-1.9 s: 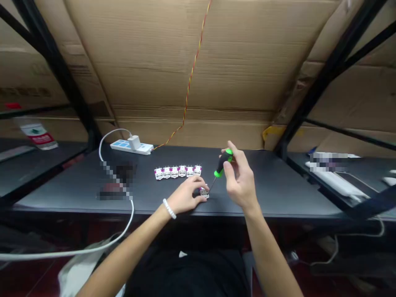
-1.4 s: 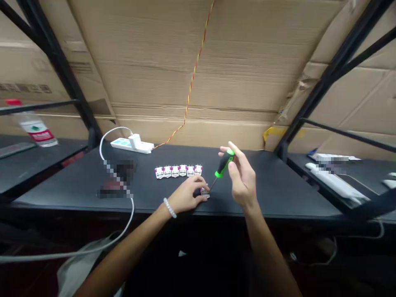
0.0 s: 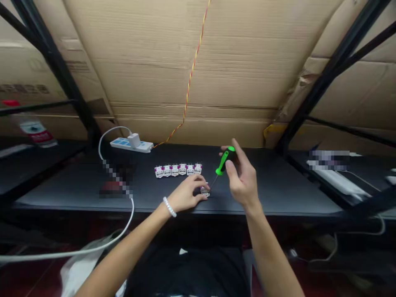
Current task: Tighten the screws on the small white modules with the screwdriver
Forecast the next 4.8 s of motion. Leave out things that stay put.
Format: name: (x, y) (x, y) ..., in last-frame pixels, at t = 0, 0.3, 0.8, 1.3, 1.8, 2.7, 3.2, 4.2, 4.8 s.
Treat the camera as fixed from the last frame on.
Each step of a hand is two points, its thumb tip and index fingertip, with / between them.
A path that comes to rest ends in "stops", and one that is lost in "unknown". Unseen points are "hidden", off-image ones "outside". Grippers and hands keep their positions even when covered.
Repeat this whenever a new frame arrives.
green and black screwdriver: (221, 167) (222, 169) (221, 171) (220, 170) (221, 170) (221, 170) (221, 171) (241, 166) (269, 164)
left hand: (207, 197)/(210, 193) (207, 198)/(210, 193) (207, 198)/(209, 194) (207, 197)/(210, 194) (207, 197)/(209, 194) (207, 197)/(210, 194) (206, 195)/(206, 196) (203, 191)/(203, 194) (227, 189)/(225, 190)
right hand: (226, 161)/(229, 139) (224, 161)/(228, 141) (221, 163)/(225, 145) (224, 164)/(225, 144) (222, 164)/(225, 146) (227, 165)/(229, 141) (229, 167)/(231, 141) (249, 162)/(257, 136) (280, 157)/(290, 133)

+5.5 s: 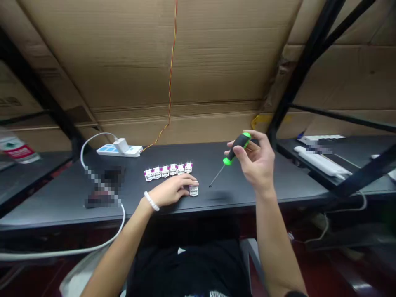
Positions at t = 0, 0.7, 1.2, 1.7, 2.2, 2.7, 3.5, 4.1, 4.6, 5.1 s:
green and black screwdriver: (230, 158) (206, 167) (205, 168) (199, 169) (200, 170) (201, 170) (201, 171) (201, 169) (202, 169) (204, 170)
left hand: (189, 193)/(200, 188) (199, 196)/(202, 188) stops
right hand: (232, 147)/(242, 133) (203, 161)/(207, 146) (203, 163)/(207, 143) (203, 165)/(198, 145) (203, 163)/(200, 147) (201, 162)/(201, 145) (202, 162)/(201, 145) (209, 160)/(201, 142) (205, 163)/(202, 144) (203, 160)/(205, 144)

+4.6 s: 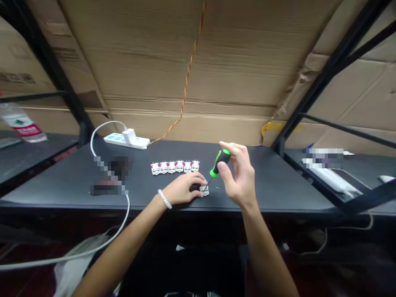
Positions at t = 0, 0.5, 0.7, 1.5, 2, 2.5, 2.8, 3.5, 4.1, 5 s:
right hand: (219, 163)/(219, 144) (217, 160)/(220, 144) (224, 160)/(223, 138) (222, 163)/(221, 140) (216, 162)/(219, 145) (217, 160)/(221, 143) (215, 162)/(220, 142) (213, 164)/(218, 140) (217, 162)/(222, 138) (221, 161)/(229, 138)

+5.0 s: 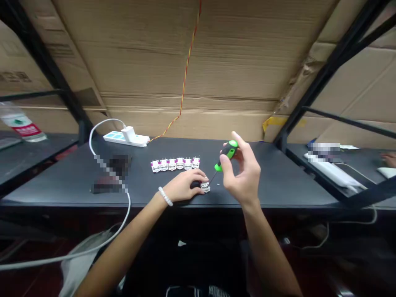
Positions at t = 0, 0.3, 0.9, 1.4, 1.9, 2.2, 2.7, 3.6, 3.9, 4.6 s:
green and black screwdriver: (221, 163) (229, 161) (229, 159) (230, 160) (245, 156) (255, 154) (259, 154) (265, 153) (259, 153) (217, 165)
small white and magenta module: (205, 186) (205, 187) (205, 184) (206, 186) (208, 187) hidden hidden (219, 168) stops
small white and magenta module: (196, 163) (196, 163) (196, 163) (196, 163) (196, 163) (196, 163) (196, 163) (198, 162) (199, 170) (199, 187)
left hand: (205, 192)/(209, 185) (205, 192)/(209, 184) (204, 191)/(216, 188) (204, 192)/(218, 188) (205, 191)/(218, 186) (205, 190)/(219, 186) (212, 182)/(222, 182) (199, 168)/(210, 155) (194, 173)/(201, 168) (199, 195)/(202, 183)
right hand: (222, 157)/(229, 133) (229, 153)/(239, 133) (227, 149)/(238, 137) (229, 149)/(240, 137) (244, 146)/(257, 134) (254, 143)/(268, 133) (260, 143)/(274, 132) (267, 141)/(281, 132) (260, 143)/(274, 132) (215, 161)/(220, 142)

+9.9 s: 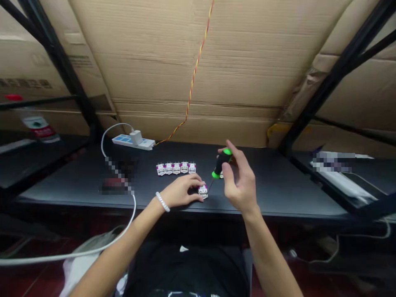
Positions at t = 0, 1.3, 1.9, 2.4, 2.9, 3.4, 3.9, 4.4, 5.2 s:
green and black screwdriver: (217, 171) (218, 170) (218, 173) (219, 170) (219, 171) (222, 171) (221, 172) (216, 173) (225, 170)
left hand: (206, 201)/(207, 188) (206, 201)/(207, 188) (206, 201)/(207, 188) (206, 202)/(207, 189) (206, 201)/(207, 189) (206, 201)/(207, 188) (206, 201)/(208, 189) (206, 202)/(207, 188) (208, 195)/(208, 198)
right hand: (223, 165)/(223, 143) (226, 164)/(226, 140) (217, 166)/(222, 146) (223, 165)/(227, 141) (223, 165)/(225, 142) (227, 165)/(231, 140) (224, 166)/(226, 144) (216, 169)/(220, 146) (232, 166)/(238, 139)

